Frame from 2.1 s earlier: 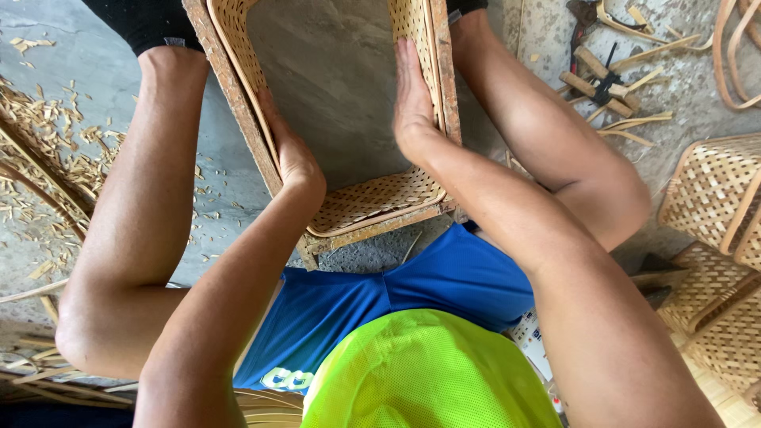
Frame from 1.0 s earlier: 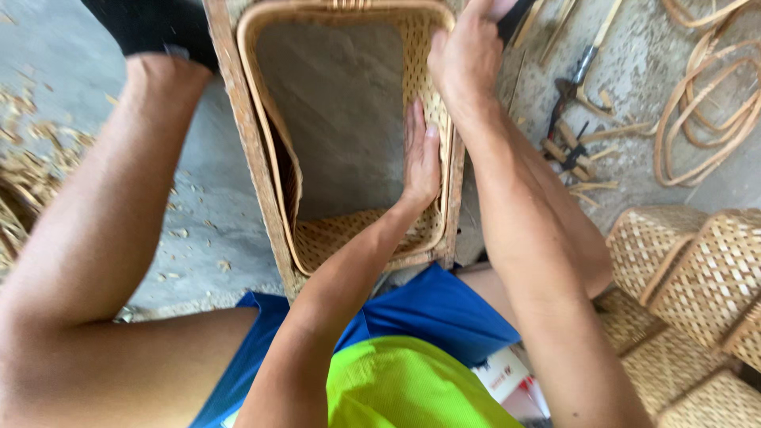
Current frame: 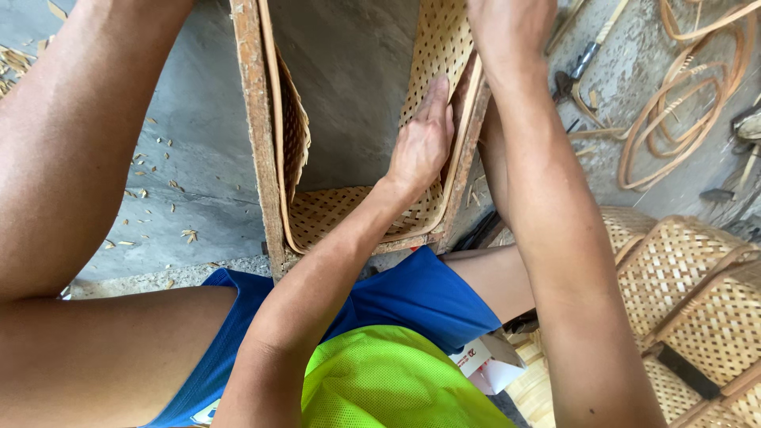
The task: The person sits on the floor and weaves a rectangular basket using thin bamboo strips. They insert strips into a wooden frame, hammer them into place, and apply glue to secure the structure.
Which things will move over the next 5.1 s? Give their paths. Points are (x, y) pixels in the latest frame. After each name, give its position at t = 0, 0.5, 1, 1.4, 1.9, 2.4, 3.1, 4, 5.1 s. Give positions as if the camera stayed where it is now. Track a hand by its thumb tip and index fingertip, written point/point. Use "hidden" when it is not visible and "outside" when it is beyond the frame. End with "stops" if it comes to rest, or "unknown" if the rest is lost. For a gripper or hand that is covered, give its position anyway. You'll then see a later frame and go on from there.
rectangular wooden mold frame: hidden hidden hidden (341, 100) (324, 117) (330, 111) stops
woven bamboo basket body: (363, 89) (362, 92) (353, 101) (340, 106) (316, 117) (332, 92) (303, 112) (307, 106) (327, 100)
left hand: (445, 112)/(437, 76) (456, 113)/(446, 74) (424, 95)/(413, 71) (421, 106)/(401, 78) (409, 117)/(390, 93) (383, 107)/(376, 92) (255, 101)/(186, 44) (239, 112)/(185, 48) (391, 124)/(386, 114)

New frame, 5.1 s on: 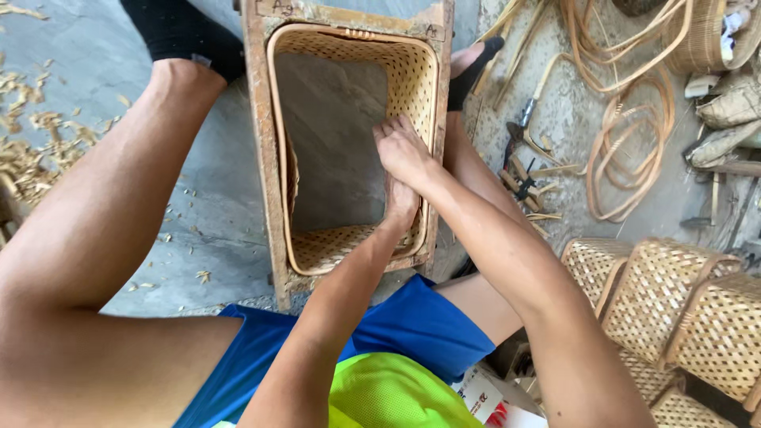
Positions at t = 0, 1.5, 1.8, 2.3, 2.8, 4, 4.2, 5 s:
woven bamboo basket body: (353, 149) (294, 174) (297, 173) (300, 125) (307, 154) (314, 129) stops
thin rounded rectangular bamboo hoop: hidden hidden hidden (559, 119) (406, 162) (308, 125) (315, 109) (319, 113)
left hand: (409, 163)/(403, 154) (378, 170)/(376, 162) (374, 160)/(378, 159) (367, 132)/(373, 134) (364, 141)/(377, 147) (290, 113)/(318, 110) (311, 136)/(299, 100) (279, 147)/(263, 119)
right hand: (384, 143)/(375, 127) (435, 138)/(431, 136) (475, 142)/(474, 140) (538, 165)/(543, 154) (436, 215)/(428, 211) (389, 136)/(390, 131) (388, 130)/(388, 124) (369, 141)/(377, 128)

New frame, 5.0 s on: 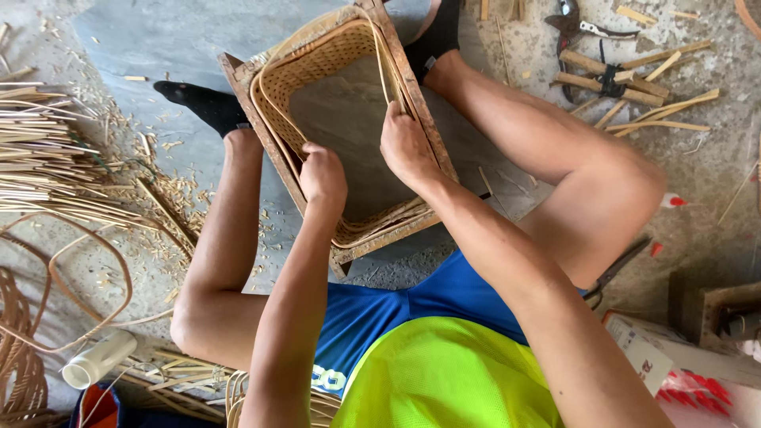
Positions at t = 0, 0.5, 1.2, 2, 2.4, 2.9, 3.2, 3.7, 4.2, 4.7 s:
thin rounded rectangular bamboo hoop: (339, 125) (345, 128) (346, 126) (349, 138) (354, 128) (345, 129) (353, 131) (357, 136) (358, 132) (348, 132)
left hand: (322, 164)/(303, 149) (309, 79)/(301, 48) (322, 79)/(310, 50) (358, 205)/(355, 201) (329, 166)/(314, 144) (323, 150)/(295, 134) (321, 142)/(295, 127) (320, 144)/(299, 127) (321, 146)/(297, 128) (334, 157)/(333, 156)
right hand: (393, 127)/(399, 110) (399, 128)/(402, 117) (388, 126)/(397, 116) (387, 158)/(391, 161) (322, 151)/(314, 156) (310, 150)/(301, 155) (339, 187)/(333, 183) (387, 206)/(385, 206) (381, 195)/(382, 197) (282, 113)/(288, 133)

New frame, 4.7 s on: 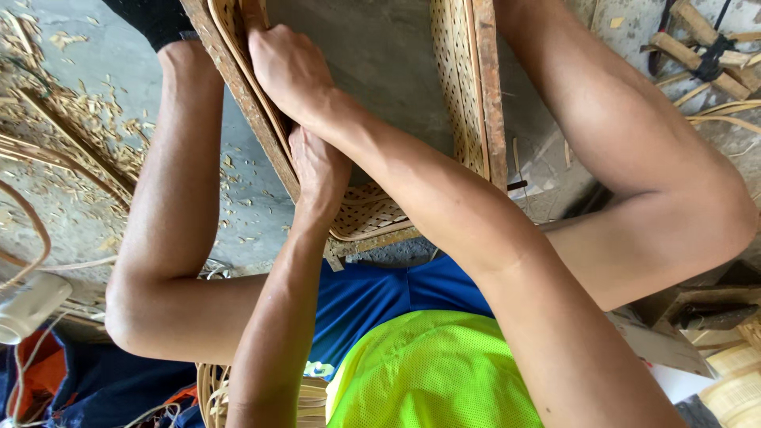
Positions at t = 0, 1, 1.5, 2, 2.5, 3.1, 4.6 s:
rectangular wooden mold frame: (357, 83) (357, 83) (357, 83) (357, 83) (378, 95) (388, 108) (412, 68)
woven bamboo basket body: (357, 83) (363, 90) (344, 109) (344, 109) (382, 95) (396, 109) (373, 63)
thin rounded rectangular bamboo hoop: (357, 81) (378, 81) (365, 84) (356, 107) (384, 91) (370, 78) (370, 78)
left hand: (336, 118)/(333, 114) (474, 72)/(454, 60) (456, 74)/(447, 65) (299, 170)/(240, 134) (319, 171)/(257, 127) (318, 162)/(251, 123) (330, 127)/(276, 106)
right hand: (262, 35)/(269, 68) (451, 33)/outside (428, 9)/outside (417, 194)/(394, 181) (355, 224)/(348, 213) (394, 176)/(382, 146) (527, 23)/outside

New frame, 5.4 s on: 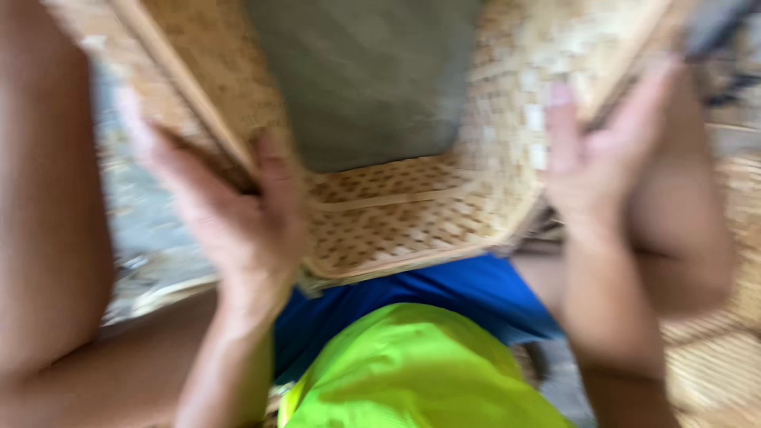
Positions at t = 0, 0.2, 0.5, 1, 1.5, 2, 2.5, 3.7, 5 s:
rectangular wooden mold frame: (380, 95) (383, 96) (381, 108) (392, 79) (349, 154) (370, 81) (385, 54) (518, 390) (518, 390)
woven bamboo basket body: (380, 101) (387, 102) (387, 115) (384, 91) (368, 181) (387, 95) (402, 67) (516, 385) (516, 385)
thin rounded rectangular bamboo hoop: hidden hidden hidden hidden outside (168, 422) outside hidden (393, 127)
left hand: (261, 146)/(143, 117) (252, 147)/(128, 123) (214, 154)/(77, 126) (275, 243)/(206, 195) (215, 298)/(112, 293) outside outside outside (372, 310)/(391, 290)
right hand: (554, 102)/(657, 48) (541, 131)/(620, 77) (518, 140)/(598, 95) (467, 156)/(512, 63) (508, 79)/(517, 39) (508, 60)/(540, 11) (537, 11)/outside (618, 256)/(643, 154) (571, 97)/(621, 42)

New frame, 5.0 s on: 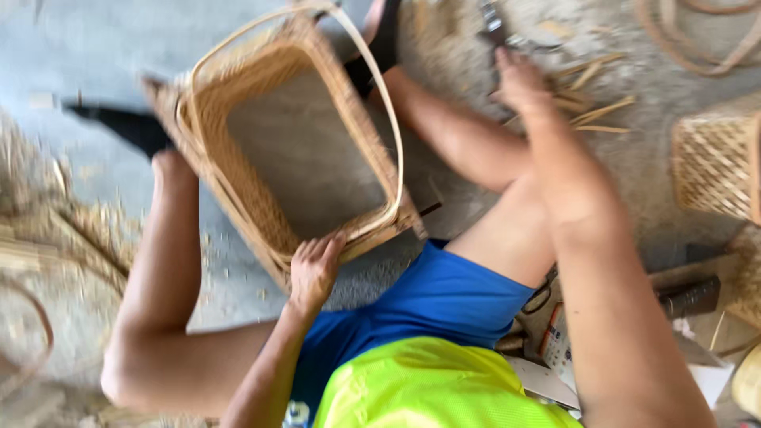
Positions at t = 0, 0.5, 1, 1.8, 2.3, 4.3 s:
thin rounded rectangular bamboo hoop: (295, 131) (295, 136) (295, 143) (311, 142) (328, 133) (277, 159)
wooden clamp bound with black rubber: (549, 97) (535, 62) (532, 92) (445, 214) (390, 259) (389, 323)
left hand: (335, 250)/(341, 232) (339, 253)/(341, 240) (346, 250)/(349, 239) (346, 247)/(353, 237) (352, 251)/(352, 239) (406, 241)/(409, 228)
right hand: (491, 96)/(501, 48) (509, 76)/(518, 31) (506, 131)/(529, 66) (435, 273)/(451, 189) (391, 328)/(380, 286) unknown

